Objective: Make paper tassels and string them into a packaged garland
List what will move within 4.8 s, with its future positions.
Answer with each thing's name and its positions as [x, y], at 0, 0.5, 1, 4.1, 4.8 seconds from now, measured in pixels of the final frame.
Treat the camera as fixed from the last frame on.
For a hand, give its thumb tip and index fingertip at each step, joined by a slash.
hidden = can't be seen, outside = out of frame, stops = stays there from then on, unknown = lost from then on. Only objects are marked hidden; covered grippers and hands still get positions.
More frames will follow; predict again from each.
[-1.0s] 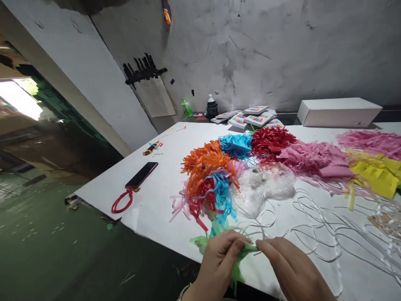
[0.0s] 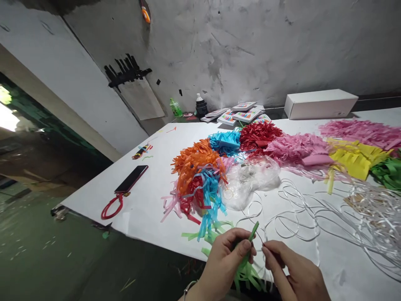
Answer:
green paper tassel: [237, 258] [238, 258] [235, 256] hidden [210, 240]
yellow paper tassel: hidden hidden hidden [179, 180] [200, 185]
white ribbon string: [301, 219] [299, 217] [296, 215] hidden [274, 201]
left hand: [252, 241]/[254, 241] [253, 240]/[253, 238] [250, 236]/[250, 236] [181, 173]/[185, 184] [194, 195]/[194, 186]
right hand: [268, 257]/[263, 253] [269, 252]/[262, 258] [265, 245]/[264, 259] unknown

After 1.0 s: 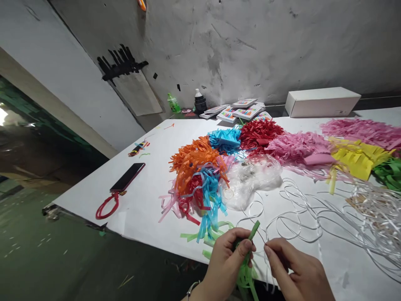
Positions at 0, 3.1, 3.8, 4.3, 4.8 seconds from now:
green paper tassel: [237, 259] hidden [205, 245] [215, 262] [214, 262]
yellow paper tassel: hidden [178, 180] [199, 185] [213, 200] [199, 201]
white ribbon string: [301, 217] hidden [278, 203] [290, 215] [296, 213]
left hand: [252, 239]/[252, 238] [179, 173]/[184, 184] [193, 195]/[194, 185] [211, 212]/[219, 219] [182, 195]/[183, 199]

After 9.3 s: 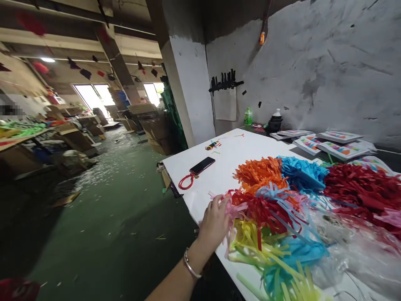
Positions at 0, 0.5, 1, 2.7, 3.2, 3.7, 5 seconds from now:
pink paper tassel: [233, 209] [247, 231] outside outside outside outside outside
left hand: [231, 215]/[238, 206] [256, 242]/[253, 233] [325, 296]/[329, 276] outside outside outside outside

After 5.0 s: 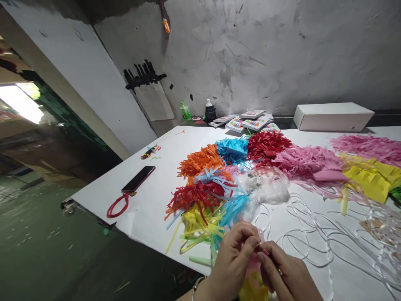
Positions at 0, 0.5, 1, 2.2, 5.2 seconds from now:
yellow paper tassel: [252, 288] [307, 250] [353, 218] stops
pink paper tassel: [254, 259] [298, 227] [343, 193] stops
red paper tassel: [193, 196] [193, 196] [193, 196] [238, 233] [248, 258]
white ribbon string: [307, 230] [257, 220] [270, 211] [292, 218] hidden
left hand: [254, 235]/[257, 247] [194, 195]/[190, 208] [224, 215]/[232, 219] [227, 243]/[240, 247] [277, 278]/[285, 279]

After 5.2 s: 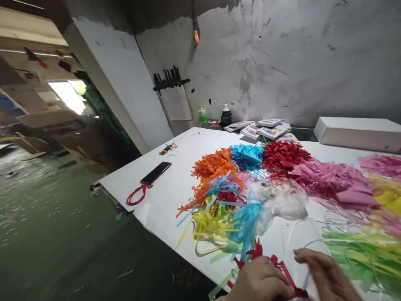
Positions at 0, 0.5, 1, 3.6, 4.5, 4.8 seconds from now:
red paper tassel: [266, 269] [271, 294] stops
blue paper tassel: [246, 224] [253, 214] [262, 221] [264, 283] stops
left hand: [294, 298]/outside [259, 215]/[262, 211] [252, 223]/[263, 225] [277, 262]/[276, 266] [277, 264]/[277, 269] [277, 269]/[284, 279]

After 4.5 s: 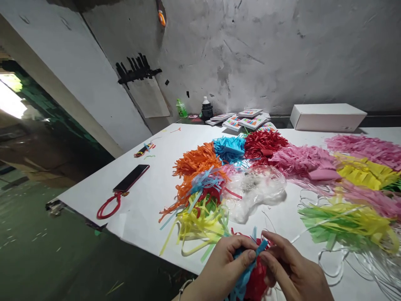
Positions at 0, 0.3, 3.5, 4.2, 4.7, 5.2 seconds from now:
blue paper tassel: [244, 271] [247, 269] [260, 281] stops
orange paper tassel: [184, 192] [184, 192] [227, 201] [238, 260] [245, 269] [246, 262]
white ribbon string: [307, 234] [308, 234] [335, 274] [327, 266] hidden hidden
left hand: [258, 251]/[259, 254] [258, 255]/[265, 262] [241, 208]/[238, 218] [246, 240]/[253, 242] [251, 245]/[254, 242] [248, 258]/[263, 252]
right hand: [265, 259]/[260, 238] [263, 253]/[254, 245] [265, 246]/[254, 243] [277, 258]/[270, 250] unknown

